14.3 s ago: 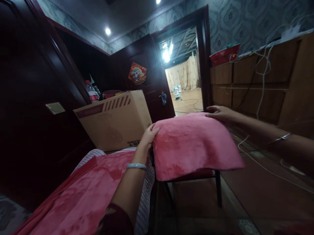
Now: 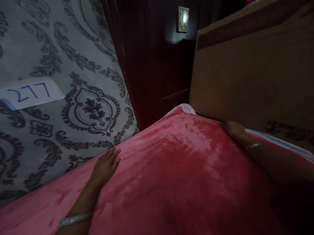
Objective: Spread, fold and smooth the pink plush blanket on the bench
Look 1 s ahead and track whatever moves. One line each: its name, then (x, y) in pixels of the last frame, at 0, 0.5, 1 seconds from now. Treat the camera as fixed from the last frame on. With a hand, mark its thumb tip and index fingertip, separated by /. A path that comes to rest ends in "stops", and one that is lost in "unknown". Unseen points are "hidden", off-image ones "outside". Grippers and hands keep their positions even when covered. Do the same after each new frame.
long coral-pink plush blanket: (162, 189) (160, 196) (151, 215)
left hand: (118, 159)/(119, 151) (121, 163)/(121, 154) (155, 220)/(160, 194)

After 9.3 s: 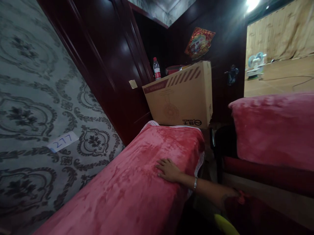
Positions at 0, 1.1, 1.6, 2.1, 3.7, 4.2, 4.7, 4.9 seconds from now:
long coral-pink plush blanket: (130, 193) (131, 196) (128, 196) (137, 187) (139, 208) (137, 210) (140, 214) (138, 214)
right hand: (158, 175)/(155, 167) (158, 175)/(155, 167) (186, 139)/(183, 134) (198, 132)/(199, 132) unknown

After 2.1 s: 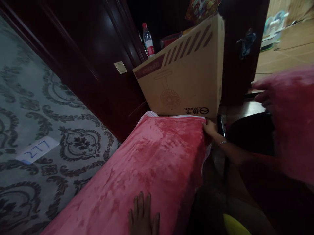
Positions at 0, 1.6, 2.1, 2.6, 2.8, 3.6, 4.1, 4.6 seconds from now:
long coral-pink plush blanket: (132, 196) (134, 227) (133, 223) outside outside outside outside outside
left hand: (150, 213)/(147, 196) outside unknown

